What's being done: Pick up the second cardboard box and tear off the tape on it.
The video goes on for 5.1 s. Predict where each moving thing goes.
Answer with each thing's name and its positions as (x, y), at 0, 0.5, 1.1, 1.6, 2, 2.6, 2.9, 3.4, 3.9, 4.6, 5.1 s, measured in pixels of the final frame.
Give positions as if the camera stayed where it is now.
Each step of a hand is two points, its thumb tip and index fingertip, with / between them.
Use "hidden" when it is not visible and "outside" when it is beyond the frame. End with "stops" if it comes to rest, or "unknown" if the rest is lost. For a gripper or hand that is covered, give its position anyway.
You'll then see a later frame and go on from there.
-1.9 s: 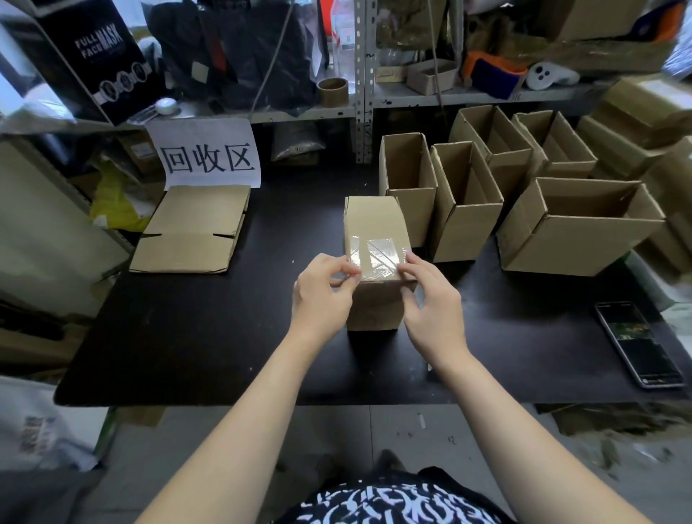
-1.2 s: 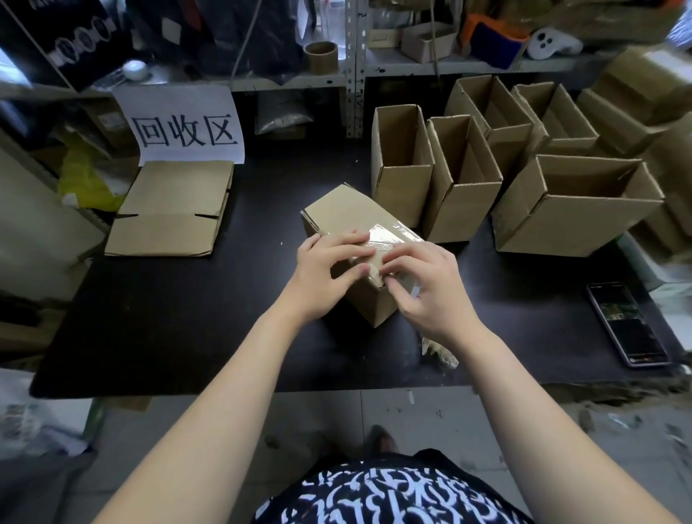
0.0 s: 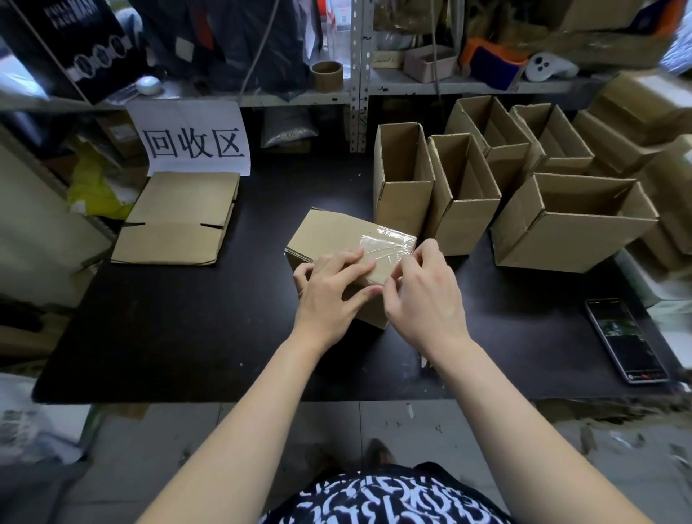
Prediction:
small taped cardboard box: (350, 259) (349, 261) (354, 260) (348, 261) (352, 263) (354, 268) (354, 267) (356, 268) (352, 267) (324, 280) (330, 270)
strip of clear tape: (374, 279) (376, 278) (379, 273) (376, 272) (375, 272) (379, 269) (376, 269) (400, 274) (428, 261) (408, 276) (440, 269)
long strip of clear tape: (386, 248) (384, 247) (390, 242) (385, 240) (388, 241) (384, 242) (385, 240) (387, 242) (381, 239) (369, 241) (360, 259)
left hand: (377, 284)/(373, 260) (373, 287)/(371, 259) (372, 277)/(372, 257) (374, 279)/(371, 262) (379, 283)/(371, 264) (369, 280)/(362, 241) (368, 287)/(361, 244) (362, 288)/(358, 243) (357, 286)/(353, 241) (381, 298)/(375, 253) (362, 308)/(357, 269)
right hand: (393, 279)/(405, 283) (389, 275)/(395, 283) (395, 278)/(385, 264) (398, 272)/(382, 263) (390, 271)/(386, 271) (395, 268)/(389, 262) (381, 271)/(376, 270) (401, 280)/(395, 281) (421, 265)/(435, 260) (402, 282)/(419, 257) (443, 278)/(458, 269)

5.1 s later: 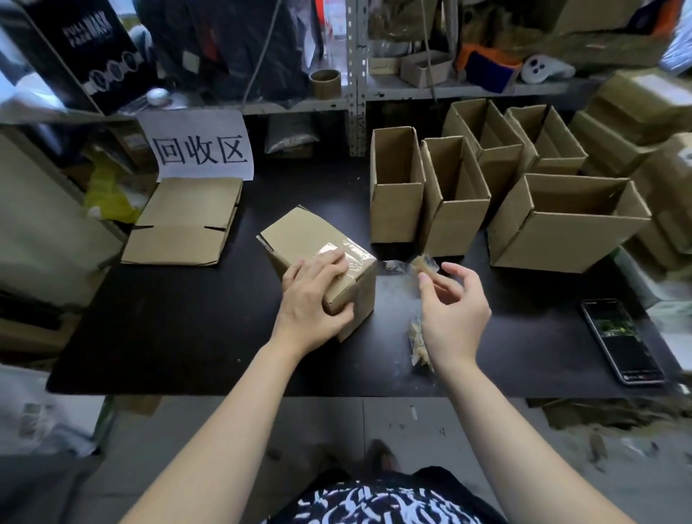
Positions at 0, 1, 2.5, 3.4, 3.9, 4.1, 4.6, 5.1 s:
small taped cardboard box: (319, 268) (319, 266) (332, 250) (337, 251) (359, 273) (359, 275) (366, 276) (365, 261)
strip of clear tape: (417, 266) (370, 272) (398, 320) (403, 319) stops
long strip of clear tape: (348, 258) (349, 256) (340, 259) (343, 252) (361, 270) (359, 265) (364, 264) (374, 246)
left hand: (350, 305)/(345, 267) (356, 294)/(347, 269) (331, 270)/(336, 255) (334, 262)/(325, 244) (332, 218)/(315, 198) (328, 228)/(302, 214) (399, 339)/(328, 281) (385, 302)/(334, 235)
right hand: (426, 276)/(440, 267) (368, 278)/(374, 278) (403, 358)/(399, 349) (358, 277)/(367, 248) (384, 228)/(395, 209) (379, 270)/(385, 231) (388, 260)/(404, 248) (396, 266)/(415, 235)

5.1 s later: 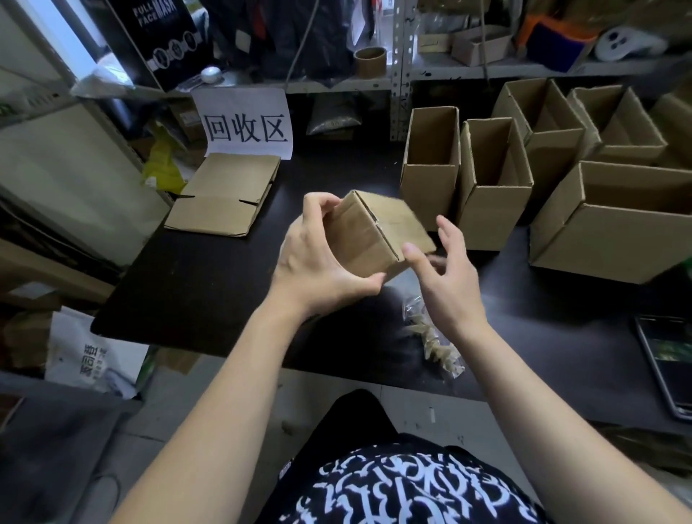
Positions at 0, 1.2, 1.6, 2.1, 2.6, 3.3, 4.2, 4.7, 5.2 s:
small taped cardboard box: (373, 236) (346, 258) (342, 264) (334, 274) (347, 259) (328, 262) (325, 271) (336, 271) (340, 269)
long strip of clear tape: (384, 220) (384, 256) (382, 264) (377, 275) (381, 254) (341, 277) (336, 284) (347, 279) (355, 277)
left hand: (387, 279)/(341, 204) (362, 246)/(361, 236) (362, 249)/(359, 245) (352, 260)/(354, 260) (341, 263)/(338, 257) (325, 271)/(321, 266) (317, 275)/(323, 265) (334, 265)/(340, 257) (354, 260)/(359, 243)
right hand: (405, 244)/(434, 215) (385, 300)/(401, 231) (383, 303)/(397, 235) (375, 318)/(392, 245) (371, 289)/(414, 234) (324, 310)/(368, 260) (313, 314)/(366, 263) (325, 308)/(374, 259) (333, 301)/(377, 256)

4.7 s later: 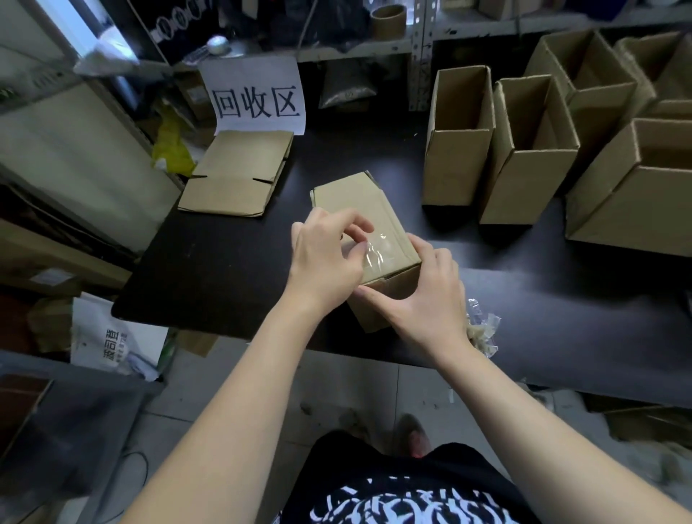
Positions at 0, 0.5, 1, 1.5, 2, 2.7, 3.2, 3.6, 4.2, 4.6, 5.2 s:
small taped cardboard box: (365, 246) (369, 243) (369, 241) (370, 241) (368, 241) (365, 240) (366, 241) (366, 240) (367, 237) (363, 235) (360, 233)
left hand: (363, 240)/(370, 230) (385, 234)/(390, 215) (378, 228)/(387, 220) (378, 228)/(390, 225) (379, 233)/(390, 219) (381, 230)/(393, 214) (372, 228)/(390, 219) (376, 222)/(377, 217) (369, 224)/(385, 210) (371, 215)/(374, 222) (369, 210)/(366, 217)
right hand: (356, 285)/(404, 233) (365, 277)/(407, 230) (364, 276)/(407, 229) (365, 277)/(409, 231) (366, 278)/(409, 231) (369, 275)/(409, 228) (361, 278)/(411, 229) (360, 276)/(410, 227) (363, 267)/(411, 226) stops

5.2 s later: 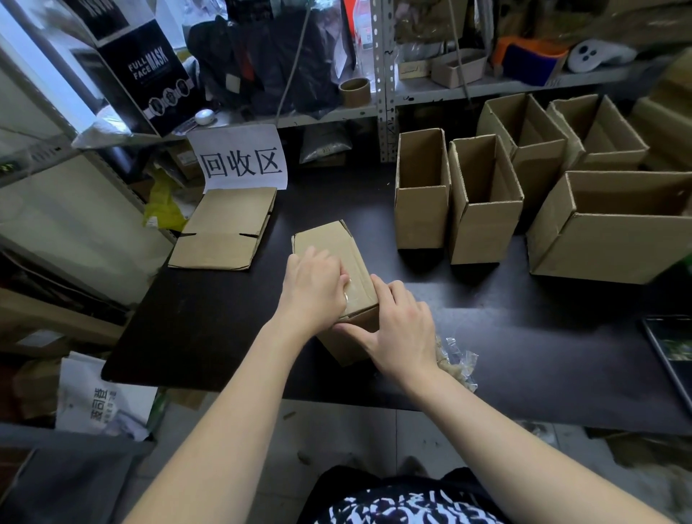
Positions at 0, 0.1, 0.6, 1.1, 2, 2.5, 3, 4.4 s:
small taped cardboard box: (336, 288) (337, 287) (336, 285) (338, 287) (334, 287) (341, 279) (338, 280) (342, 269)
long strip of clear tape: (349, 297) (350, 296) (347, 292) (352, 291) (348, 294) (353, 278) (354, 280) (385, 289)
left hand: (342, 267)/(341, 273) (342, 266)/(341, 271) (342, 272)/(344, 275) (342, 269)/(345, 277) (340, 269)/(341, 278) (350, 284)/(353, 290) (350, 282)/(352, 264) (370, 267)/(361, 244)
right hand: (337, 319)/(378, 278) (339, 318)/(379, 277) (337, 317)/(378, 274) (338, 318)/(381, 276) (334, 319)/(376, 276) (355, 303)/(378, 260) (372, 279)/(369, 281) (414, 288)/(409, 287)

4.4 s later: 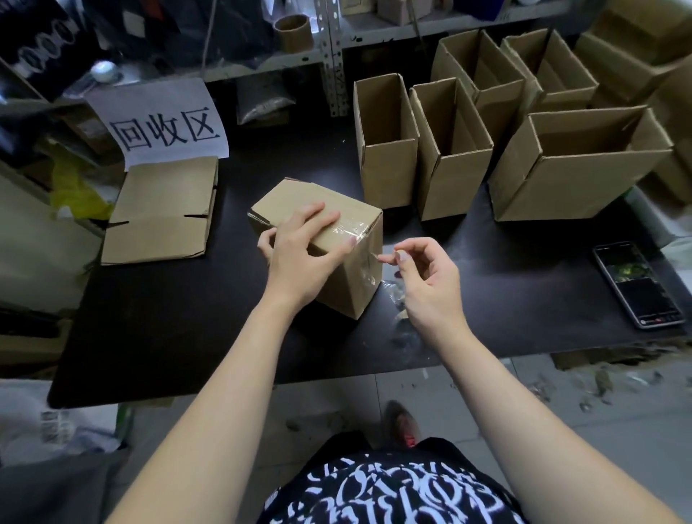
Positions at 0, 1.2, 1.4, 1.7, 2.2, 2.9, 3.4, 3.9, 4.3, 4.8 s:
small taped cardboard box: (322, 244) (296, 236) (294, 235) (296, 233) (294, 233) (289, 230) (287, 229) (285, 227) (287, 219) (289, 246)
long strip of clear tape: (373, 259) (351, 279) (350, 271) (354, 267) (347, 277) (343, 259) (347, 239) (350, 244) (351, 227) (351, 216)
left hand: (353, 238)/(338, 213) (308, 227)/(285, 189) (310, 230)/(287, 191) (309, 228)/(285, 189) (308, 223)/(285, 185) (303, 218)/(279, 183) (299, 218)/(274, 181) (299, 214)/(276, 179) (251, 196)/(219, 170) (302, 228)/(297, 212)
right hand: (403, 254)/(398, 254) (393, 261)/(392, 235) (370, 272)/(364, 249) (350, 268)/(360, 245) (347, 262)/(355, 272) (349, 267)/(367, 241) (352, 246)/(362, 244) (346, 265)/(343, 253) (359, 241)/(353, 239) (350, 237)/(349, 237)

